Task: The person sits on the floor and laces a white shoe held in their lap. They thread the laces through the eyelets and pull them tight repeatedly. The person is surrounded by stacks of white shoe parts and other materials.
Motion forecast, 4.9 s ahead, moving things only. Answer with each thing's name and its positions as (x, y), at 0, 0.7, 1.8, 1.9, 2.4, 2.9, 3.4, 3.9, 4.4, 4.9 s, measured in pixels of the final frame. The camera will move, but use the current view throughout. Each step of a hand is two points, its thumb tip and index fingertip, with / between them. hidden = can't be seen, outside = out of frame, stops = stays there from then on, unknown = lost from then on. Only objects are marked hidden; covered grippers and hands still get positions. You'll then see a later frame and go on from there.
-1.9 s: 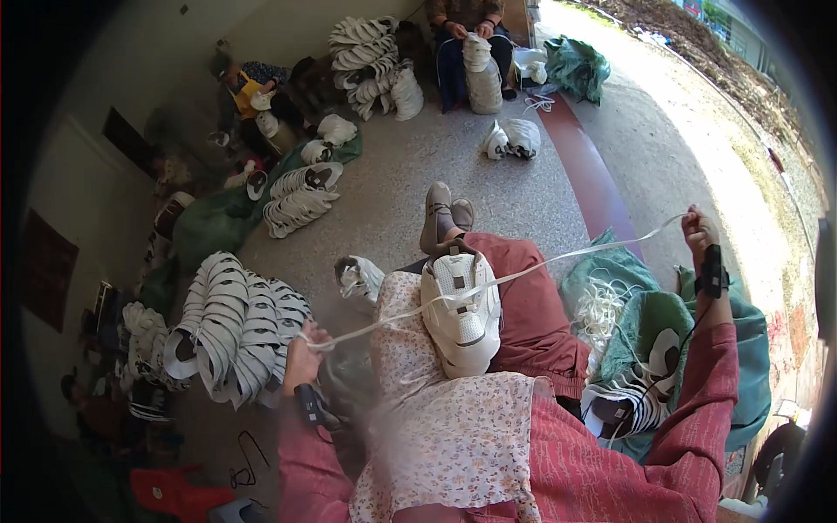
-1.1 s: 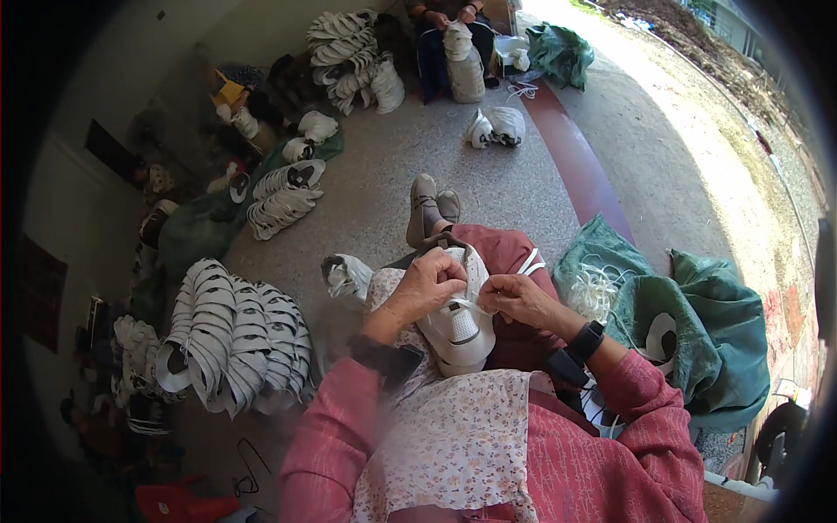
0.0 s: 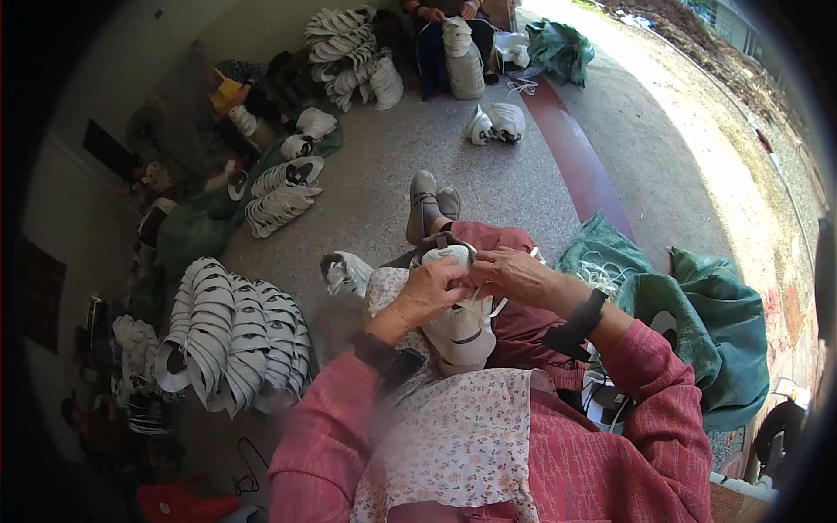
white shoe upper: (459, 314) (442, 311) (454, 308) stops
white shoelace: (468, 299) (433, 292) (448, 294) (450, 293) (446, 291) (431, 298) (416, 296) (440, 299) (447, 295) (435, 301)
left hand: (467, 293)/(466, 286) (238, 293)/(236, 289) (436, 281)/(428, 284) (435, 280)/(428, 286) (411, 263)/(417, 273) (384, 312)/(403, 329) (301, 307)/(309, 302) (237, 354)/(240, 342) (263, 319)/(270, 315) (199, 344)/(200, 332)
right hand: (479, 299)/(479, 282) (463, 286)/(464, 279) (483, 283)/(482, 282) (484, 281)/(483, 284) (459, 273)/(461, 273) (444, 286)/(456, 282) (438, 286)/(445, 280) (664, 234)/(659, 248) (495, 280)/(493, 277) (446, 292)/(447, 292)

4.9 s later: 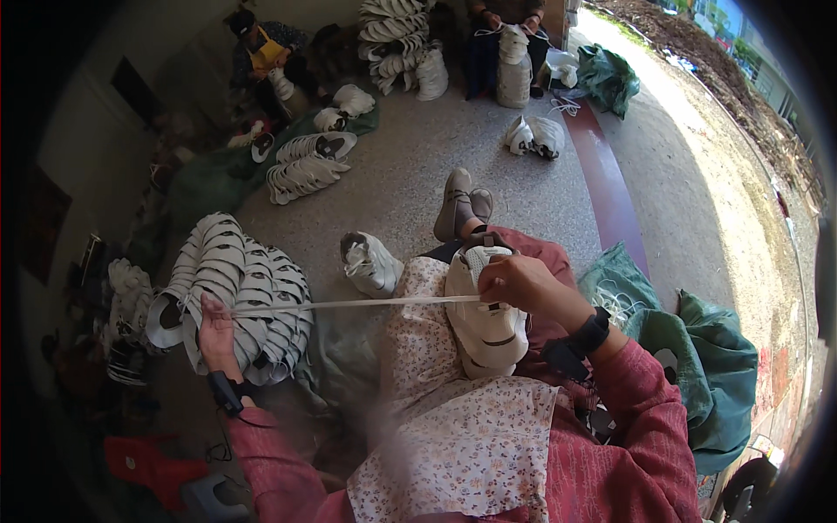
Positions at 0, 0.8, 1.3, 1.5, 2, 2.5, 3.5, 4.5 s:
white shoelace: (468, 299) (476, 310) (478, 308) (475, 305) (474, 301) (482, 306) (512, 297) (487, 293)
left hand: (201, 302)/(205, 289) (467, 317)/(464, 318) (474, 305)/(469, 302) (473, 302)/(477, 279) (471, 310)/(464, 296) (474, 316)/(470, 302) (486, 322)/(499, 289) (296, 266)/(313, 272)
right hand: (486, 293)/(487, 292) (489, 319)/(487, 312) (489, 320)/(488, 313) (489, 321)/(486, 308) (486, 307)/(480, 297) (490, 284)/(490, 286) (711, 186)/(711, 189) (678, 236)/(675, 234)

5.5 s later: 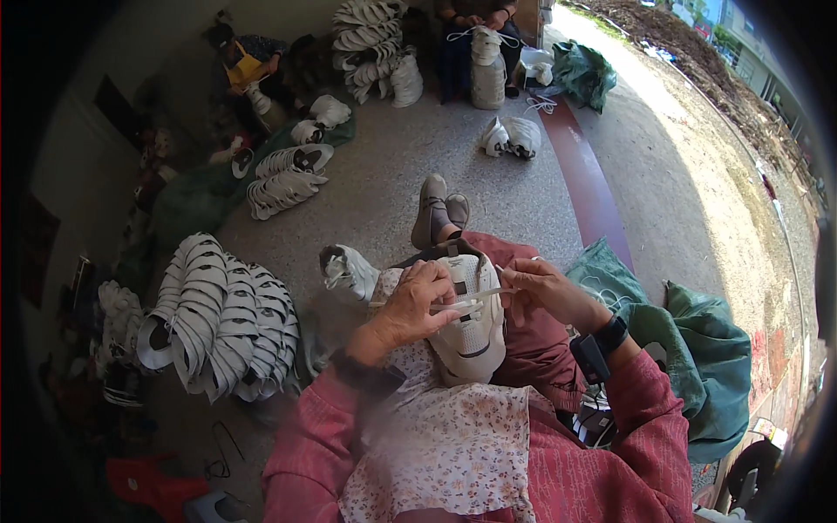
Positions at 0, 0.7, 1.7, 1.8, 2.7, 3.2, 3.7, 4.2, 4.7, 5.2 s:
white shoe upper: (467, 319) (464, 318) (464, 317) (465, 316) (466, 322) (468, 318) (463, 302) stops
white shoelace: (471, 302) (472, 323) (468, 301) (469, 302) (472, 312) (475, 311) (463, 307) (462, 309) (465, 297) (468, 299)
left hand: (455, 316)/(446, 302) (472, 291)/(462, 301) (440, 286)/(444, 279) (449, 287)/(452, 280) (478, 298)/(478, 285) (483, 299)/(482, 289) (323, 226)/(321, 227) (385, 272)/(380, 248) (455, 310)/(447, 270) (459, 312)/(447, 268)
right hand: (510, 271)/(509, 290) (505, 372)/(503, 363) (523, 276)/(520, 273) (516, 283)/(514, 280) (495, 287)/(492, 268) (494, 301)/(496, 281) (491, 297)/(493, 279) (503, 300)/(500, 289) (485, 302)/(490, 269) (484, 302)/(485, 264)

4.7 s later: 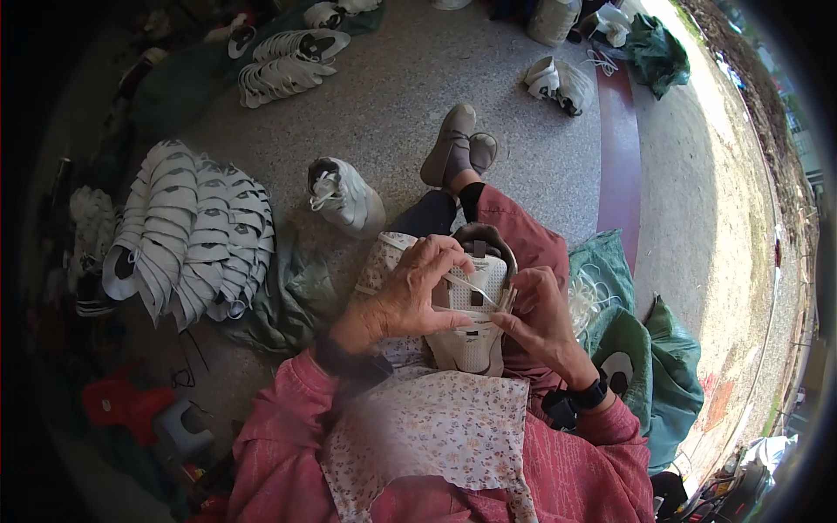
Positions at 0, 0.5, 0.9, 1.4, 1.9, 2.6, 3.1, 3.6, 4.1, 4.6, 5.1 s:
white shoelace: (477, 307) (479, 307) (476, 302) (466, 306) (452, 310) (467, 315) (454, 313) (455, 323) (461, 320) (455, 325) (483, 311)
left hand: (462, 317)/(466, 270) (464, 315)/(465, 263) (463, 304)/(461, 275) (437, 286)/(432, 286) (380, 307)/(409, 314) (188, 320)/(188, 313) (374, 279)/(386, 286) (437, 311)/(434, 311) (439, 300)/(441, 281) (439, 309)/(441, 291) (468, 334)/(460, 312)
right hand: (498, 317)/(514, 283) (496, 316)/(510, 273) (499, 316)/(510, 274) (513, 294)/(501, 287) (491, 316)/(492, 307) (607, 316)/(605, 316) (480, 317)/(470, 307) (468, 339)/(459, 318) (487, 300)/(481, 287) (459, 312)/(452, 301) (554, 237)/(548, 235)

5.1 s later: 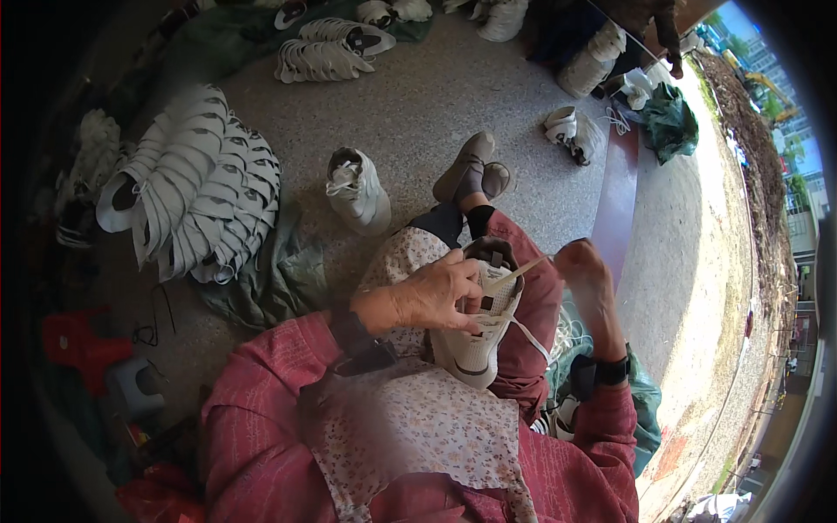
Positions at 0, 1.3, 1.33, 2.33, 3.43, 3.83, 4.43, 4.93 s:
white shoe upper: (475, 318) (484, 337) (484, 337) (485, 320) (474, 316) stops
left hand: (472, 332)/(468, 311) (461, 308)/(468, 295) (466, 311)/(474, 288) (152, 223)/(157, 224) (471, 299)/(490, 247) (474, 304)/(494, 247) (473, 307)/(499, 247) (471, 302)/(479, 280)
right hand: (562, 259)/(557, 257) (759, 364)/(749, 382) (768, 374)/(758, 390) (577, 328)/(563, 338) (507, 316)/(509, 310) (502, 320)/(501, 310) (502, 313)/(499, 300) (507, 317)/(505, 298)

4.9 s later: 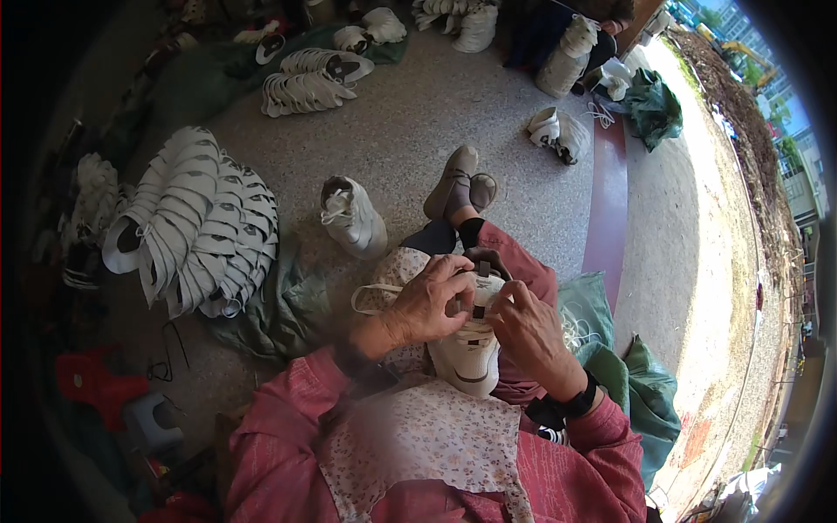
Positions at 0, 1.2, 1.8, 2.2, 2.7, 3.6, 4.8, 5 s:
white shoelace: (471, 331) (464, 320) (469, 329) (470, 328) (470, 327) (457, 316) (486, 329) (491, 310)
left hand: (465, 313)/(470, 291) (275, 261)/(271, 253) (461, 313)/(464, 305) (467, 314)/(469, 300) (470, 320)/(466, 311) (440, 340)/(424, 343) (68, 350)/(100, 381) (74, 333)/(115, 360)
right hand: (501, 323)/(497, 305) (522, 285)/(521, 273) (489, 312)/(489, 307) (492, 307)/(489, 304) (490, 307)/(492, 301) (473, 290)/(484, 277) (474, 283)/(486, 268) (474, 286)/(488, 269)

